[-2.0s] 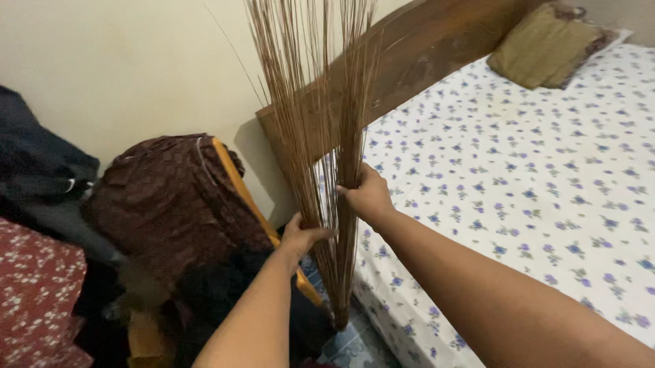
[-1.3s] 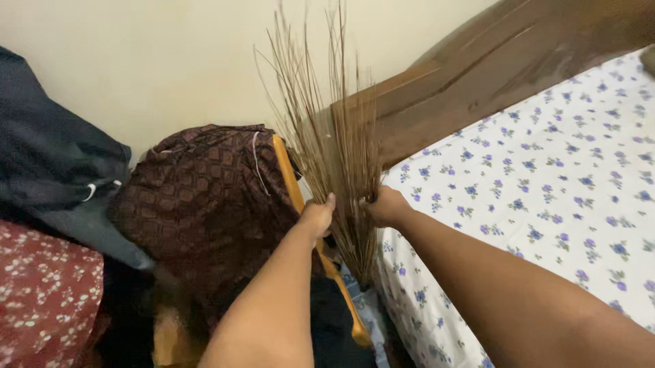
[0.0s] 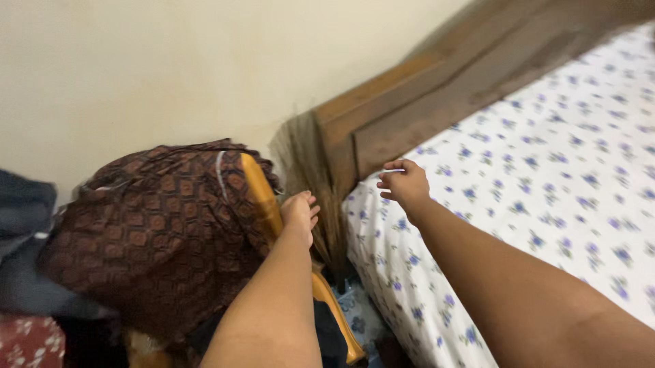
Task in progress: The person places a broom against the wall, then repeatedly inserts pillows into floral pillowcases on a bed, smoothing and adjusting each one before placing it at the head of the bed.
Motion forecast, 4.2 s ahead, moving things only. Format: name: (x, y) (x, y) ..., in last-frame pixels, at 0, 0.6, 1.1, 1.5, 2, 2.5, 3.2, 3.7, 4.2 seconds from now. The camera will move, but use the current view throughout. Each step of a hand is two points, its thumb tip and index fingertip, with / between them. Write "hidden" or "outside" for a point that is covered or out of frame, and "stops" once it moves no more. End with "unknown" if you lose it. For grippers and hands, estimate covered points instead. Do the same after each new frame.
left hand: (308, 194)/(309, 193) (483, 194)/(479, 189) outside unknown
right hand: (387, 177)/(388, 169) outside unknown

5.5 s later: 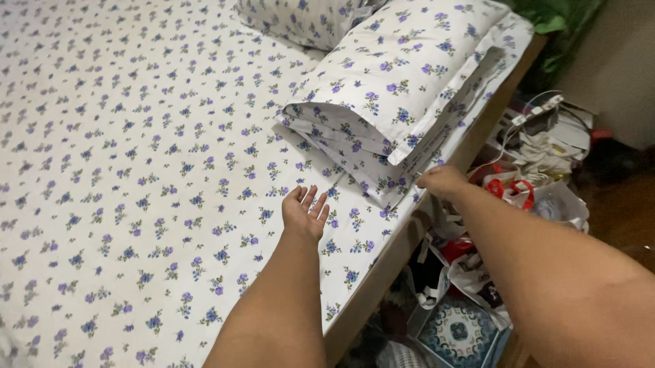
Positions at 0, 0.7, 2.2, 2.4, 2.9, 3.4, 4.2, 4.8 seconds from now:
floral pillow: (394, 72) (394, 72) (324, 146) (305, 174) (236, 238) (259, 241) (204, 256) (207, 238)
white cable: (483, 166) (480, 185) hidden hidden hidden hidden hidden hidden
left hand: (297, 189)/(306, 187) (347, 147)/(352, 147) (206, 202)/(215, 219) (193, 211)/(181, 242) outside/(15, 244) (65, 250)/(98, 253) (191, 174)/(185, 203) (171, 287)/(101, 204)
right hand: (420, 185)/(423, 185) (496, 182)/(497, 182) (332, 79)/(334, 85) (277, 136)/(271, 125) (270, 260)/(257, 245) (280, 231)/(270, 213) (215, 157)/(171, 61) (213, 233)/(154, 155)

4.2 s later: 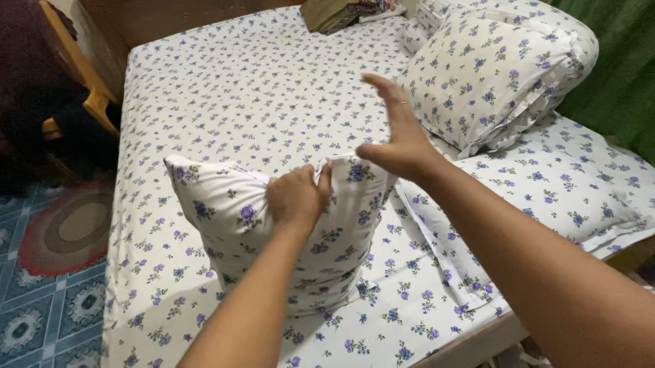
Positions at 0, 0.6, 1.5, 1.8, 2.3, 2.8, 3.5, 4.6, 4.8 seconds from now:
floral pillow: (292, 233) (298, 216) (296, 228) (300, 228) (283, 216) (273, 200) (260, 236) (228, 265) (230, 276)
left hand: (334, 162)/(315, 180) (277, 232)/(269, 155) (286, 160)/(288, 156) (22, 223)/(37, 212) (87, 200)/(127, 182) (95, 195)/(121, 187) (221, 243)/(205, 226) (152, 318)/(135, 312) (135, 337)/(109, 322)
right hand: (361, 156)/(369, 86) (322, 211)/(313, 141) (393, 139)/(364, 142) (388, 140)/(362, 143) (373, 131)/(342, 131) (339, 82)/(315, 99) (224, 113)/(236, 101) (305, 209)/(282, 164) (310, 205)/(299, 192)

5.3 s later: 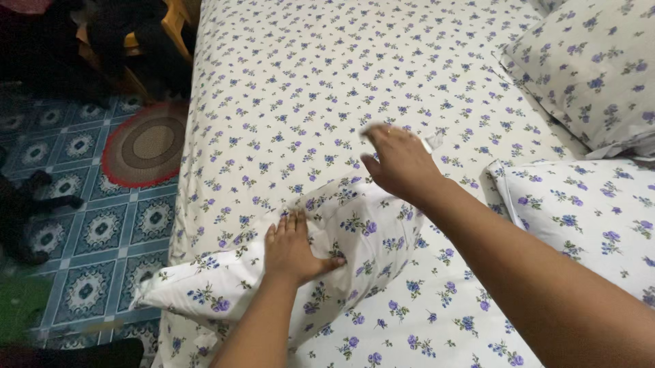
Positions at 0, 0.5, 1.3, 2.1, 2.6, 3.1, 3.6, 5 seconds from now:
floral pillow: (312, 256) (310, 260) (316, 260) (400, 172) (394, 232) (397, 235) (397, 237) (379, 316)
left hand: (345, 265)/(297, 208) (343, 265)/(299, 212) (328, 256)/(305, 221) (351, 217)/(303, 116) (350, 230)/(334, 196) (341, 246)/(330, 217) (339, 255)/(332, 234) (376, 298)/(348, 226)
right hand: (365, 158)/(367, 138) (350, 185)/(351, 159) (388, 187)/(402, 196) (282, 142)/(337, 116) (367, 154)/(381, 88) (364, 159)/(365, 125) (387, 130)/(390, 87) (409, 252)/(424, 258)

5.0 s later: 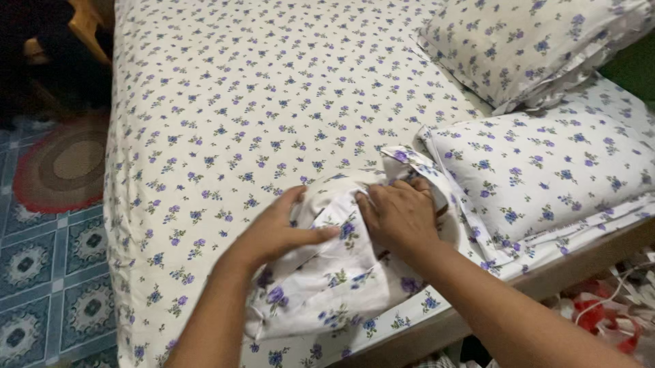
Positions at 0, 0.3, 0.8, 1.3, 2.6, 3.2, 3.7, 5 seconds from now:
floral pillow: (343, 256) (341, 229) (310, 242) (336, 199) (401, 203) (401, 205) (391, 202) (385, 206)
left hand: (336, 235)/(303, 187) (322, 230)/(311, 213) (266, 264)/(255, 255) (240, 246)/(238, 231) (356, 215)/(346, 180) (395, 183)/(374, 159) (377, 189)/(337, 172) (345, 250)/(334, 250)
right hand: (359, 195)/(373, 200) (412, 158)/(401, 128) (375, 209)/(372, 182) (395, 112)/(385, 113) (453, 137)/(459, 107) (417, 176)/(413, 155) (426, 159)/(435, 134) (446, 215)/(439, 192)

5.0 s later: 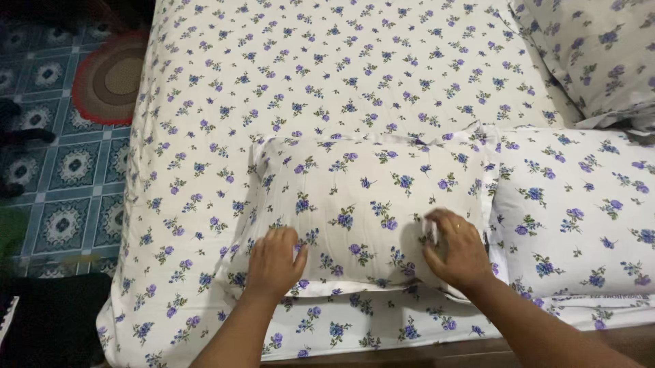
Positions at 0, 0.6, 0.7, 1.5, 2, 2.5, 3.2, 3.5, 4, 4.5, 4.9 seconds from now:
floral pillow: (363, 215) (360, 212) (361, 211) (367, 206) (356, 211) (362, 217) (362, 242) (360, 242) (349, 234) stops
left hand: (303, 251)/(292, 248) (332, 222)/(315, 192) (325, 206)/(308, 179) (338, 154)/(319, 132) (284, 179)/(256, 173) (256, 226)/(244, 249) (266, 260)/(230, 248) (323, 288)/(303, 249) (274, 259)/(253, 231) (436, 223)/(432, 223) (489, 206)/(477, 212)
right hand: (427, 246)/(428, 217) (395, 208)/(398, 179) (401, 192)/(407, 163) (362, 161)/(368, 137) (390, 161)/(402, 143) (470, 223)/(470, 238) (493, 211)/(518, 201) (438, 257)/(452, 236) (540, 288)/(538, 288) (561, 283)/(549, 282) (594, 259)/(582, 282)

